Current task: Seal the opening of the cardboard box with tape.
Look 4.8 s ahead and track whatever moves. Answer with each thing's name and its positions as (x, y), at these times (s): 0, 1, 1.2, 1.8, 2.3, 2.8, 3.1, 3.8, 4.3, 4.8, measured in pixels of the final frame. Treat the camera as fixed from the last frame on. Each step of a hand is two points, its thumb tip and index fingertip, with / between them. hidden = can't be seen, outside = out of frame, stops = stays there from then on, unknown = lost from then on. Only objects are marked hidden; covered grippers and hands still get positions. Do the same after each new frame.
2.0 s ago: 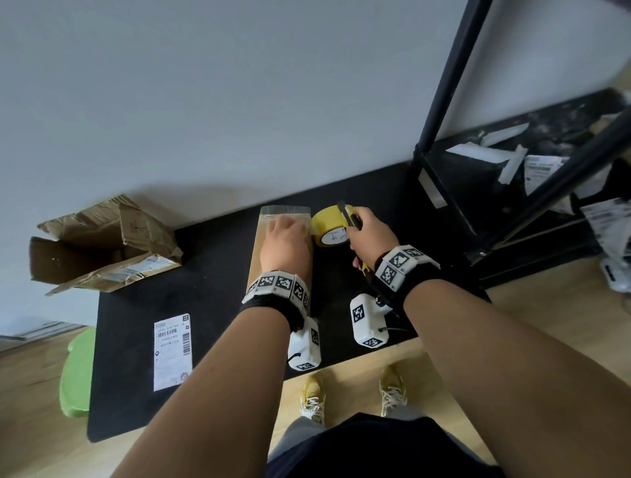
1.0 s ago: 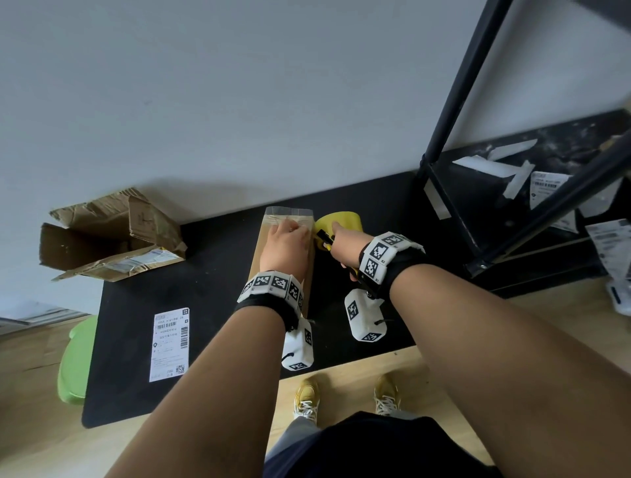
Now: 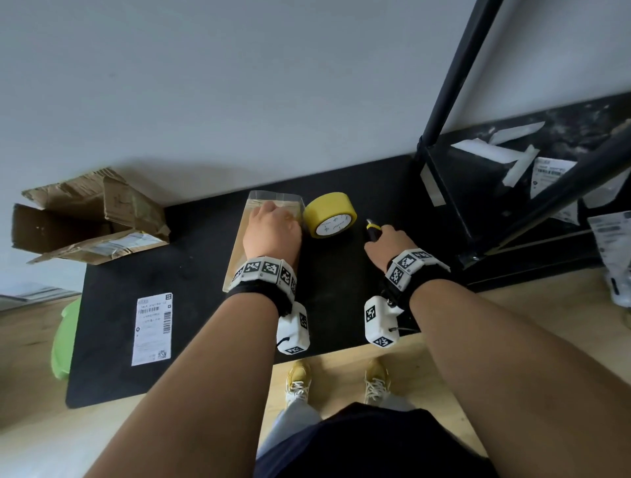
small taped cardboard box: (264, 243) (262, 244) (262, 243) (261, 244) (266, 241) (280, 254) (285, 254) (285, 255) (285, 257) (285, 262)
yellow tape roll: (330, 215) (319, 217) (321, 218) (352, 205) (362, 211) stops
yellow and black utility knife: (377, 237) (393, 281) (393, 281) (393, 281) (393, 281) hidden hidden hidden hidden hidden
left hand: (289, 216)/(292, 217) (298, 211)/(239, 197) (298, 211)/(239, 198) (297, 213)/(244, 195) (279, 202)/(237, 197) (258, 226)/(261, 228) (258, 230)/(266, 224) (258, 230)/(260, 222) (260, 230)/(241, 216) (261, 225)/(267, 211)
right hand: (371, 242)/(383, 237) (319, 205)/(323, 193) (321, 213)/(325, 204) (361, 209)/(362, 210) (354, 223)/(353, 226) (293, 210)/(294, 220) (293, 208)/(292, 204) (292, 211)/(282, 210) (295, 211)/(292, 202) (282, 216)/(276, 212)

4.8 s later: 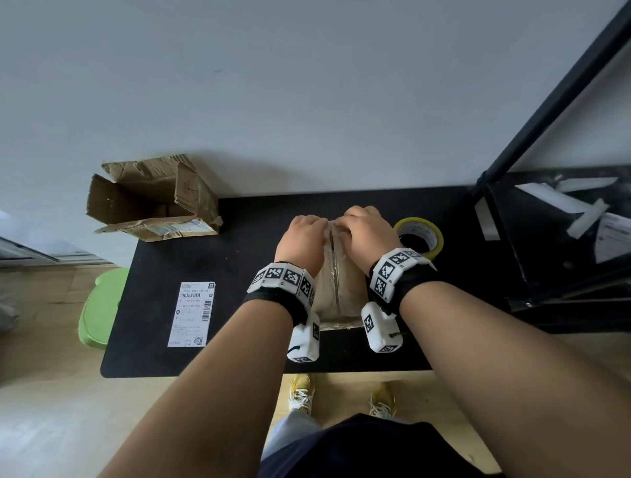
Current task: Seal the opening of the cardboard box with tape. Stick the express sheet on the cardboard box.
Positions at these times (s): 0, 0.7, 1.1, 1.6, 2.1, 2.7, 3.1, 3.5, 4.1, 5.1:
small taped cardboard box: (336, 273) (335, 272) (335, 273) (337, 273) (333, 273) (325, 247) (339, 248) (328, 251) (328, 256) (324, 256)
left hand: (320, 233)/(326, 220) (324, 228)/(326, 222) (325, 227)/(331, 224) (327, 229)/(334, 225) (303, 269)/(309, 266) (298, 244)/(303, 224) (321, 251)/(307, 253) (304, 256)/(299, 243) (243, 284)/(231, 271) (182, 340)/(190, 330)
right hand: (343, 228)/(335, 223) (342, 226)/(339, 221) (343, 224)/(340, 225) (343, 224)/(341, 223) (334, 270)/(357, 269) (342, 249)/(348, 237) (368, 236)/(367, 251) (355, 247)/(355, 262) (309, 242)/(304, 229) (229, 321)/(235, 306)

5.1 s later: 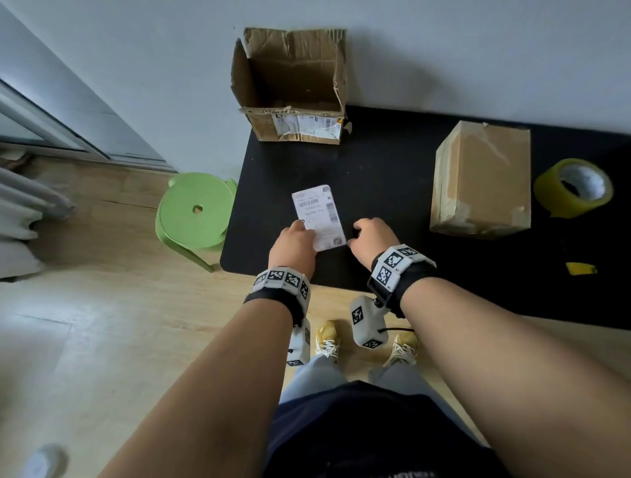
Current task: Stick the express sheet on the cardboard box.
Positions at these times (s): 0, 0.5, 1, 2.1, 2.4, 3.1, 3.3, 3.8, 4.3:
printed express label: (318, 217) (333, 219) (328, 217) (384, 170) (438, 121) (499, 90) (513, 94) (518, 156) (523, 164)
left hand: (308, 248)/(311, 240) (318, 249)/(335, 234) (313, 252)/(337, 232) (378, 196)/(359, 173) (423, 144)/(422, 135) (483, 127)/(461, 115) (497, 135)/(471, 95) (532, 131)/(538, 127) (533, 133)/(542, 128)
right hand: (356, 238)/(357, 224) (355, 242)/(356, 237) (353, 225)/(345, 220) (406, 185)/(403, 180) (459, 159)/(457, 163) (529, 139)/(517, 138) (533, 141)/(521, 137) (539, 139)/(531, 137) (543, 143)/(544, 142)

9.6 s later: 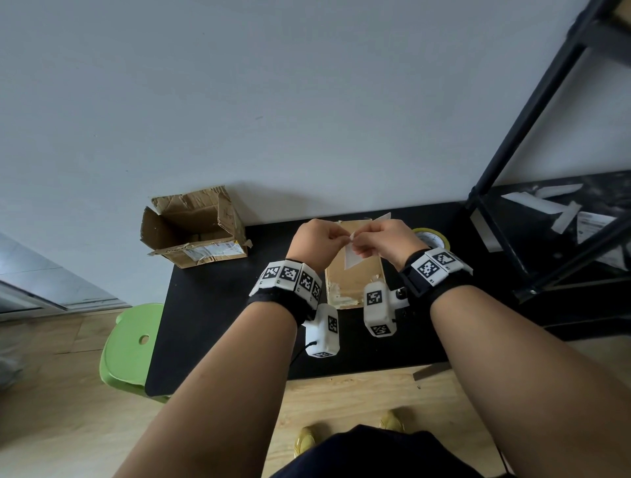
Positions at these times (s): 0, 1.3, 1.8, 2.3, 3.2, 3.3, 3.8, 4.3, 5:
printed express label: (358, 246) (315, 224) (236, 242) (174, 244) (184, 237) (192, 236) (228, 238) (303, 209) (359, 214)
white label backing paper: hidden (329, 231) (288, 243) (247, 249) (262, 272) (261, 269) (275, 276) stops
left hand: (348, 237)/(350, 238) (289, 223)/(294, 226) (190, 239)/(195, 245) (124, 257)/(130, 261) (148, 244)/(157, 244) (154, 241)/(163, 242) (201, 233)/(204, 236) (289, 239)/(280, 243) (341, 225)/(340, 233)
right hand: (352, 243)/(350, 242) (352, 233)/(349, 241) (318, 233)/(317, 245) (276, 255)/(283, 267) (264, 279)/(280, 267) (258, 275)/(275, 266) (247, 225)/(252, 246) (310, 227)/(308, 235) (375, 227)/(376, 227)

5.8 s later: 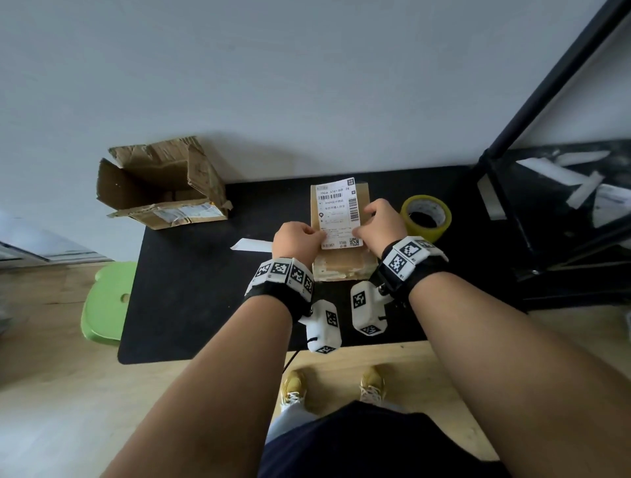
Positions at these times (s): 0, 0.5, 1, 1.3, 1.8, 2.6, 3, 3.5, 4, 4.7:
left hand: (323, 228)/(323, 236) (323, 231)/(323, 240) (321, 233)/(321, 241) (321, 234)/(316, 243) (324, 234)/(307, 225) (316, 240)/(321, 215) (336, 241)/(335, 208) (339, 245)/(336, 191) (337, 245)/(327, 191) (330, 242)/(331, 215)
right hand: (355, 230)/(366, 209) (360, 230)/(367, 213) (357, 230)/(366, 215) (355, 230)/(367, 215) (357, 234)/(379, 221) (364, 238)/(366, 211) (357, 230)/(348, 208) (360, 217)/(342, 187) (360, 208)/(358, 187) (360, 239)/(356, 230)

